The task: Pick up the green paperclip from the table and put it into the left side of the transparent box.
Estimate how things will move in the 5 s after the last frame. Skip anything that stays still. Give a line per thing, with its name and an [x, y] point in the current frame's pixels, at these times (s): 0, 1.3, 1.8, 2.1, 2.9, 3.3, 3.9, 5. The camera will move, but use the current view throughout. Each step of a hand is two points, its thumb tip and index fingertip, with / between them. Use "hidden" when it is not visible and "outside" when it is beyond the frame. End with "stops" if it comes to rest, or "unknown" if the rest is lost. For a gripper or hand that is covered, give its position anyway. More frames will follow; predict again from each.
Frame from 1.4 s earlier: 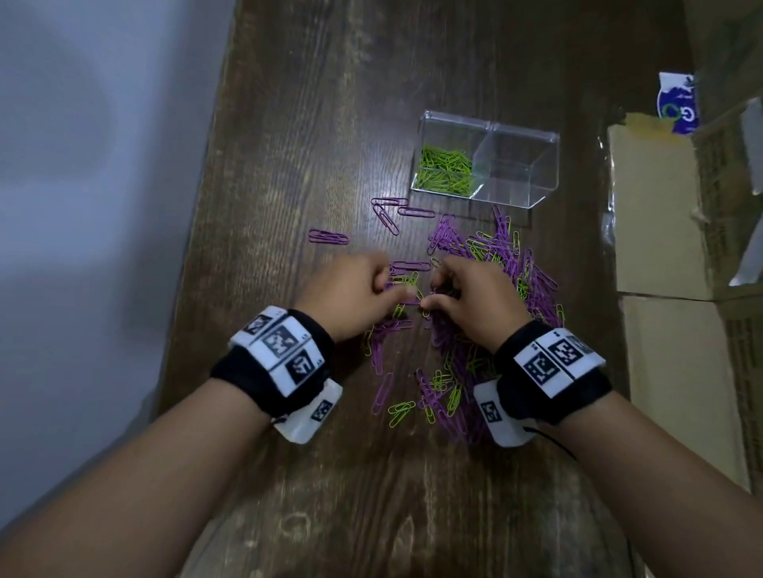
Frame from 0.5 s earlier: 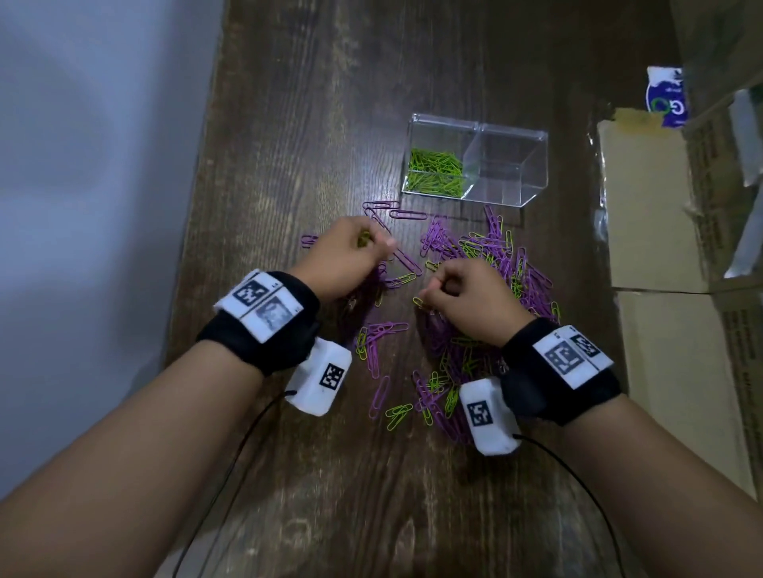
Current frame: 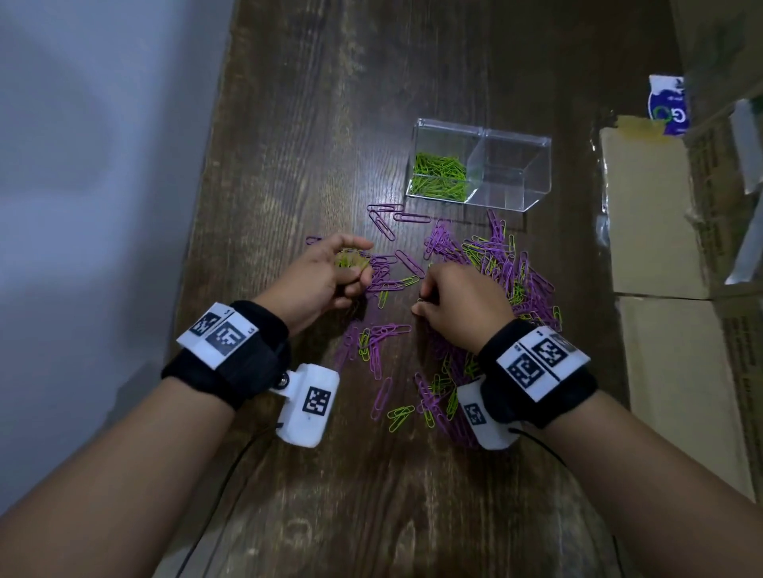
bunch of green paperclips: [351, 259] [376, 286] hidden hidden hidden hidden hidden hidden
left hand: [351, 275]/[368, 251] [388, 290]/[379, 294] [421, 170]/[434, 165] [454, 137]/[451, 137] [343, 286]/[336, 279] [333, 293]/[329, 291] [320, 222]/[331, 224] [308, 239]/[334, 232]
right hand: [412, 301]/[424, 296] [400, 284]/[405, 281] [486, 184]/[480, 178] [480, 142]/[481, 134] [363, 293]/[359, 284] [386, 291]/[378, 287] [309, 362]/[313, 362] [392, 343]/[364, 316]

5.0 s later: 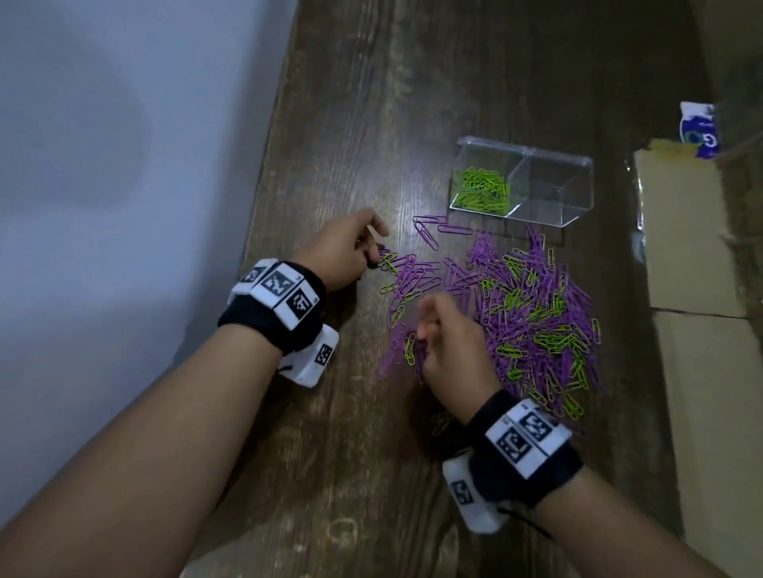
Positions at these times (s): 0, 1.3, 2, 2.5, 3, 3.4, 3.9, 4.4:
bunch of green paperclips: [386, 261] [355, 254] hidden hidden hidden hidden hidden hidden
bunch of green paperclips: hidden [452, 250] [463, 282] [471, 305] hidden hidden hidden [496, 292]
left hand: [359, 246]/[383, 240] [353, 239]/[363, 243] [380, 267]/[379, 265] [378, 310]/[398, 309] [388, 339]/[391, 325] [401, 304]/[394, 300] [409, 283]/[406, 289] [445, 286]/[468, 292]
right hand: [440, 348]/[415, 320] [441, 229]/[444, 237] [418, 249]/[420, 239] [462, 290]/[453, 290] [463, 316]/[463, 315] [440, 318]/[459, 317] [470, 288]/[476, 298] [503, 284]/[514, 288]

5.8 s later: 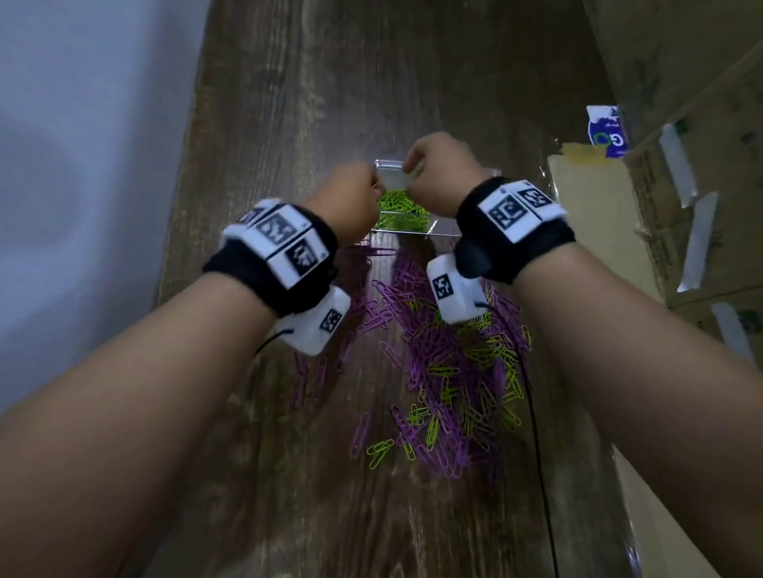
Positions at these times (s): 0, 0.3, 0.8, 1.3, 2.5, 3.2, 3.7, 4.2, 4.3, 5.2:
bunch of green paperclips: [379, 452] [379, 452] [385, 455] [390, 459] [422, 419] [413, 389] [407, 366] [403, 375] [402, 376] [396, 390]
bunch of green paperclips: hidden hidden hidden hidden hidden [477, 370] hidden hidden hidden [511, 403]
left hand: [376, 188]/[378, 191] [404, 182]/[411, 173] [398, 469]/[383, 443] [395, 453]/[384, 445] [423, 431]/[420, 405] [408, 379]/[408, 378] [433, 372]/[421, 379] [421, 409]/[410, 391] [418, 410]/[410, 393] [395, 376]/[420, 376]
right hand: [416, 179]/[403, 171] [451, 200]/[434, 184] [423, 453]/[424, 450] [431, 453]/[443, 456] [455, 402]/[451, 386] [470, 377]/[468, 372] [484, 385]/[492, 396] [485, 411]/[495, 405] [490, 409]/[501, 399] [505, 403]/[507, 379]

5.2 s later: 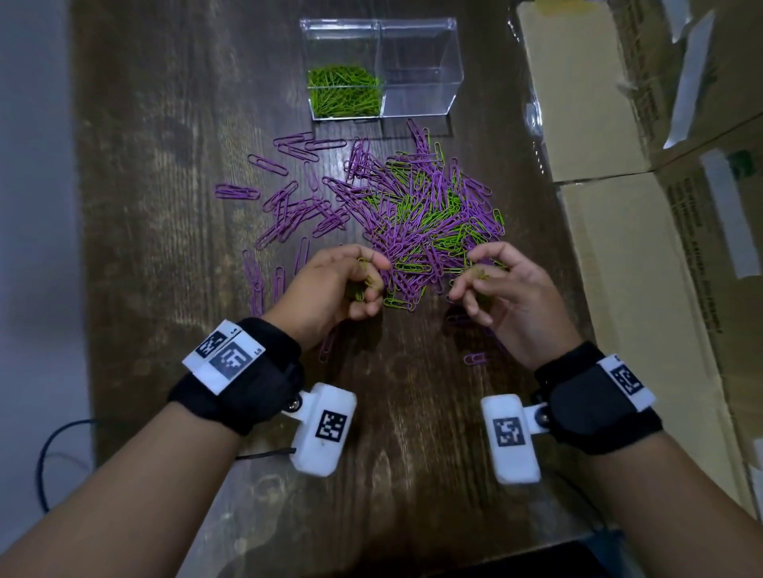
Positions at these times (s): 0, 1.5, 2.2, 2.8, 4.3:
bunch of green paperclips: [359, 290] [326, 267] [329, 263] [333, 259] hidden
bunch of green paperclips: [480, 284] [449, 259] hidden hidden hidden
left hand: [357, 275]/[382, 269] [338, 273]/[337, 264] [411, 284]/[385, 304] [341, 281]/[345, 288] [436, 284]/[453, 260]
right hand: [474, 284]/[475, 261] [447, 264]/[439, 238] [403, 267]/[412, 258] [446, 233]/[441, 244] [493, 231]/[491, 222]

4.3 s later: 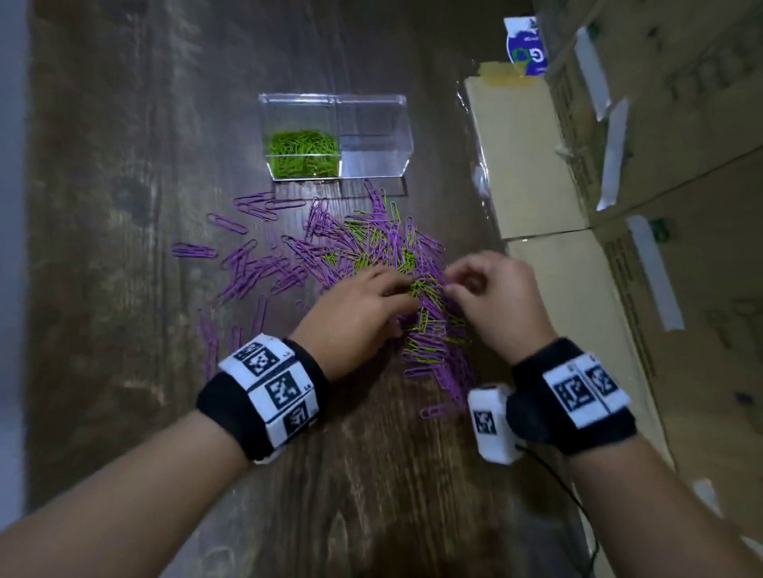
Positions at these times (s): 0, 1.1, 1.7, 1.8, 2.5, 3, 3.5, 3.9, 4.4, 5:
bunch of green paperclips: hidden hidden hidden hidden hidden hidden [365, 291] [320, 279] hidden hidden
bunch of green paperclips: hidden hidden hidden hidden [419, 274] [432, 277] [441, 246] [496, 254] [482, 262] [465, 272]
left hand: [391, 340]/[407, 316] [382, 304]/[364, 283] [396, 281]/[370, 256] [390, 282]/[371, 261] [366, 271]/[361, 270] [358, 284]/[368, 287] [363, 300]/[374, 297] [332, 262]/[347, 267] [356, 251]/[380, 246] [413, 291]/[375, 269]
right hand: [445, 288]/[442, 280] [434, 304]/[432, 303] [392, 286]/[409, 274] [399, 290]/[407, 280] [418, 283]/[425, 276] [424, 267]/[423, 265] [401, 243]/[410, 260] [462, 250]/[467, 253] [415, 294]/[428, 296] [444, 257]/[445, 250]

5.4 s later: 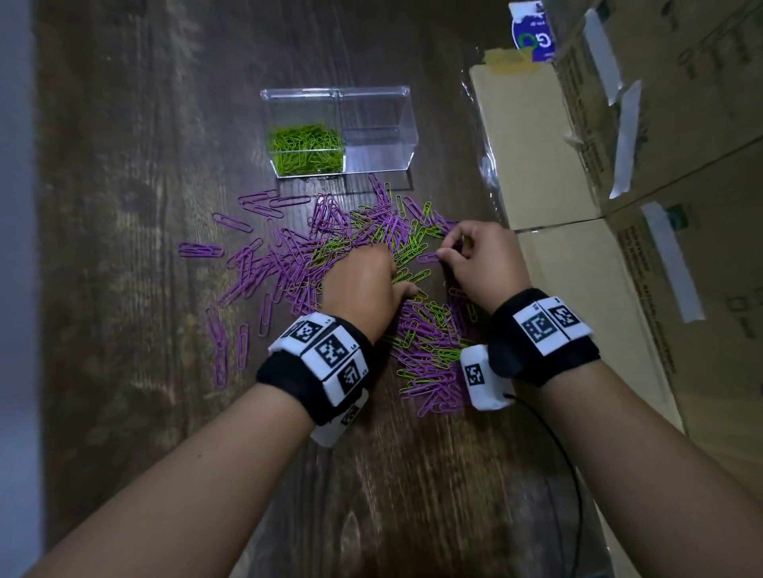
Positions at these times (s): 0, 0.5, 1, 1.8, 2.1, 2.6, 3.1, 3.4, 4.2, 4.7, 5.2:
left hand: [420, 283]/[390, 266] [402, 286]/[388, 271] [341, 237]/[333, 239] [278, 95]/[287, 104] [299, 109]/[292, 94] [286, 127]/[288, 114] [343, 254]/[333, 242] [334, 260]/[329, 254] [299, 248]/[315, 226] [353, 255]/[348, 248] [325, 228]/[324, 232]
right hand: [438, 250]/[446, 253] [435, 269]/[428, 268] [409, 259]/[415, 255] [370, 145]/[372, 152] [315, 104]/[314, 95] [344, 122]/[321, 109] [431, 250]/[430, 237] [429, 250]/[432, 247] [426, 260]/[433, 261] [464, 239]/[455, 237] [416, 286]/[421, 279]

